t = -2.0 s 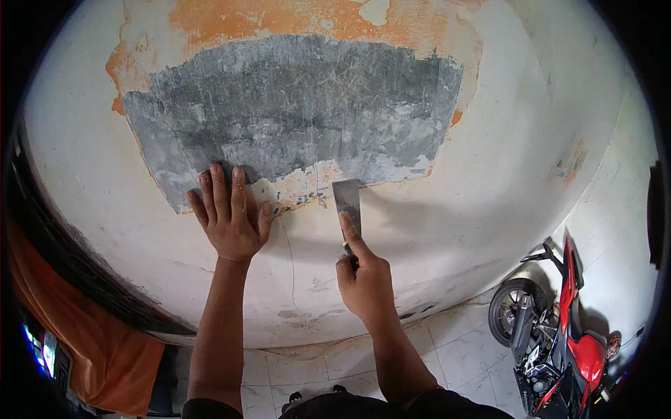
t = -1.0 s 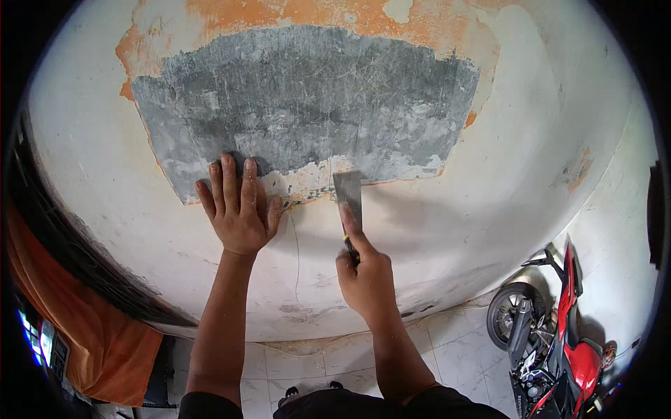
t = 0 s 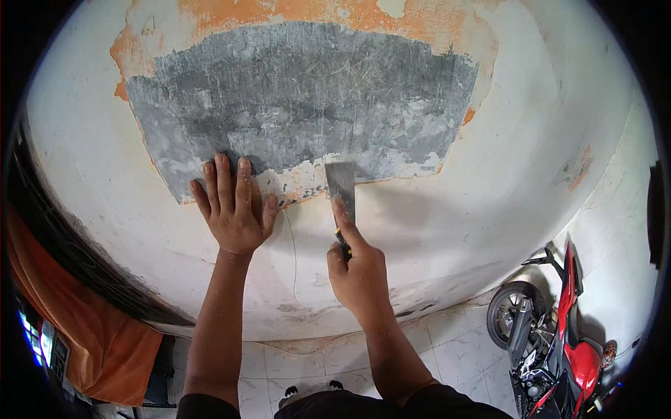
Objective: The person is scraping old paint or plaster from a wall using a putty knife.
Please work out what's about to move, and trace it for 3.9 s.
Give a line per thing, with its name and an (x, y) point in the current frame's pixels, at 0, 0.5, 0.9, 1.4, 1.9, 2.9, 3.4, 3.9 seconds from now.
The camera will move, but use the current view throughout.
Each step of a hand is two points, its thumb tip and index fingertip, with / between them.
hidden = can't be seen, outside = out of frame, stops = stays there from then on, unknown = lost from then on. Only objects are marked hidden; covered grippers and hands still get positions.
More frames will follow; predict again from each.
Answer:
putty knife with black and yellow handle: (343, 203) (342, 221) (341, 220) (340, 203) (337, 197) (331, 175) (322, 220) (322, 217)
left hand: (273, 196)/(241, 159) (272, 199)/(238, 164) (274, 200)/(239, 165) (276, 198)/(243, 166) (283, 202)/(246, 169) (259, 235)/(290, 202) (290, 209)/(263, 172) (284, 225)/(263, 181)
right hand: (339, 251)/(339, 202) (337, 257)/(338, 212) (336, 257)/(337, 211) (334, 243)/(336, 197) (327, 239)/(329, 193) (320, 224)/(327, 173) (318, 263)/(319, 219) (316, 258)/(317, 214)

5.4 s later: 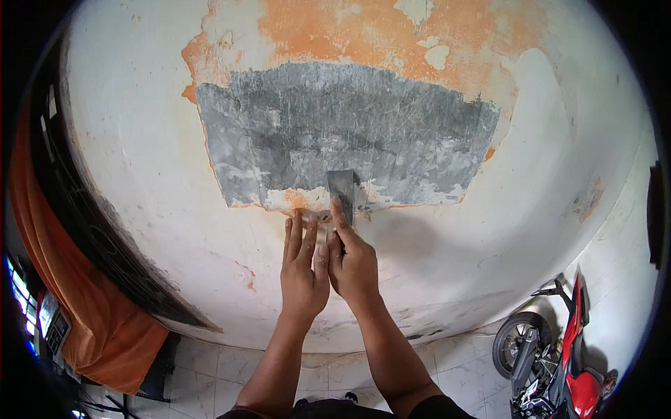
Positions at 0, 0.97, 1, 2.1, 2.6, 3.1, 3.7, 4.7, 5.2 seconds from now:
putty knife with black and yellow handle: (342, 205) (330, 228) (331, 223) (334, 220) (338, 241) (343, 225) (340, 227) (333, 244) (337, 240)
left hand: (320, 247)/(311, 220) (333, 270)/(318, 235) (333, 269)/(318, 233) (344, 266)/(335, 233) (346, 277)/(339, 245) (349, 267)/(342, 233) (347, 269)/(340, 234) (342, 281)/(333, 248) (343, 280)/(336, 246)
right hand: (330, 240)/(333, 206) (368, 198)/(362, 161) (366, 201)/(360, 164) (358, 202)/(348, 168) (359, 201)/(349, 168) unknown

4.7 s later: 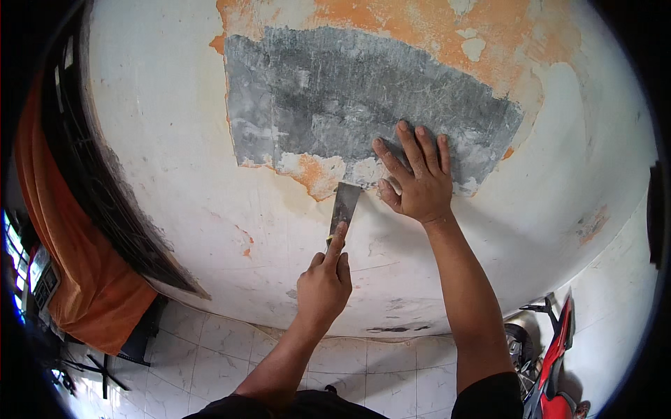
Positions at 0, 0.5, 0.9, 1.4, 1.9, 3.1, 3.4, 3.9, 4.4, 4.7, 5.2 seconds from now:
putty knife with black and yellow handle: (342, 217) (346, 214) (344, 215) (347, 201) (350, 191) (343, 211) (344, 201) (346, 192) (334, 224) (347, 193) (335, 212)
left hand: (345, 256)/(341, 221) (346, 256)/(344, 220) (346, 253)/(343, 219) (348, 244)/(344, 209) (351, 240)/(347, 203) (343, 256)/(339, 221) (342, 246)/(339, 210) (350, 237)/(346, 201) (338, 260)/(334, 226) (347, 244)/(345, 206) (338, 248)/(337, 215)

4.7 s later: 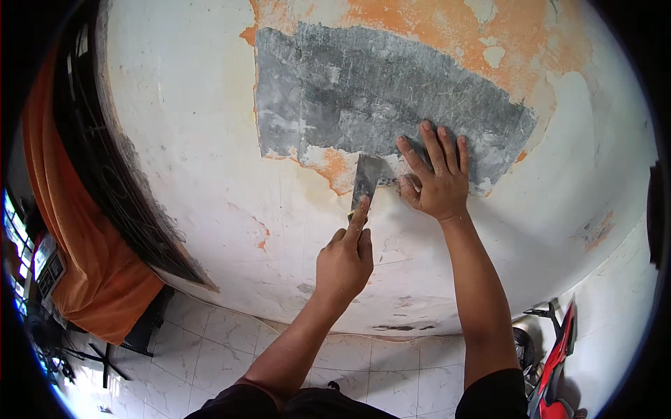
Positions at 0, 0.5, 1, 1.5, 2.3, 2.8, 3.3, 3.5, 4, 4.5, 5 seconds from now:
putty knife with black and yellow handle: (363, 191) (350, 209) (351, 206) (361, 185) (361, 187) (349, 217) (355, 191) (350, 204) (347, 208) (354, 175) (346, 205)
left hand: (361, 240)/(360, 203) (352, 244)/(353, 211) (351, 245)/(350, 210) (358, 236)/(356, 199) (357, 241)/(356, 205) (350, 253)/(349, 220) (355, 240)/(352, 204) (352, 243)/(348, 208) (349, 247)/(347, 213) (354, 227)/(351, 189) (345, 248)/(343, 213)

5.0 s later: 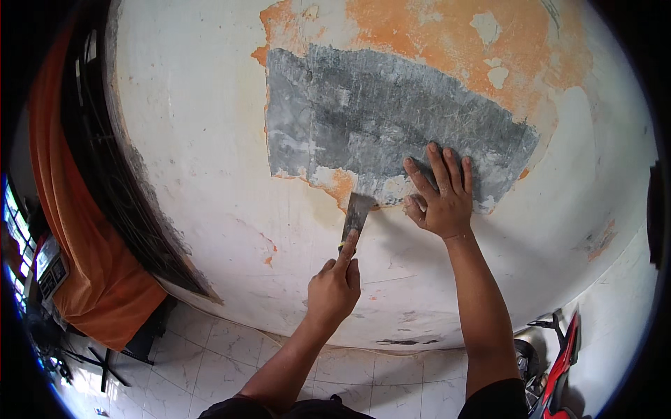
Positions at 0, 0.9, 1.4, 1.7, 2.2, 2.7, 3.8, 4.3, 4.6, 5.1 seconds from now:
putty knife with black and yellow handle: (354, 223) (358, 215) (358, 211) (360, 201) (355, 229) (362, 208) (348, 231) (355, 214) (356, 213) (347, 231)
left hand: (353, 265)/(351, 232) (357, 258)/(354, 224) (356, 259)/(353, 223) (357, 252)/(356, 217) (357, 265)/(355, 232) (358, 258)/(358, 224) (349, 269)/(347, 237) (353, 262)/(351, 227) (356, 259)/(353, 224) (351, 265)/(348, 233)

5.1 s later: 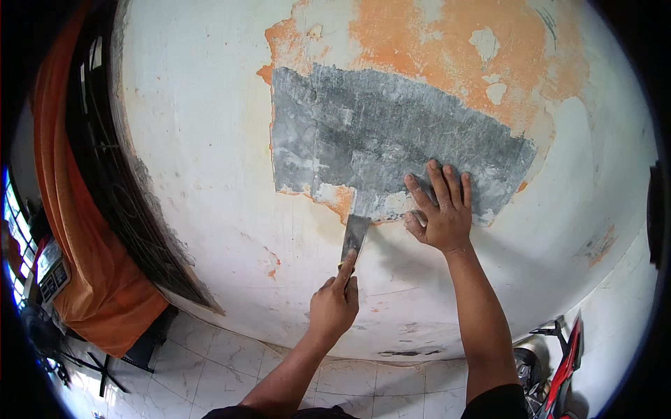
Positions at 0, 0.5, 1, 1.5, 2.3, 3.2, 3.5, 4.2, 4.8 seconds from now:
putty knife with black and yellow handle: (351, 244) (359, 227) (358, 228) (358, 218) (353, 237) (357, 220) (351, 234) (353, 227) (348, 239)
left hand: (355, 277)/(352, 246) (357, 272)/(355, 238) (359, 269)/(356, 234) (354, 266)/(354, 232) (353, 277)/(351, 243) (354, 268)/(353, 233) (353, 276)/(350, 242) stops

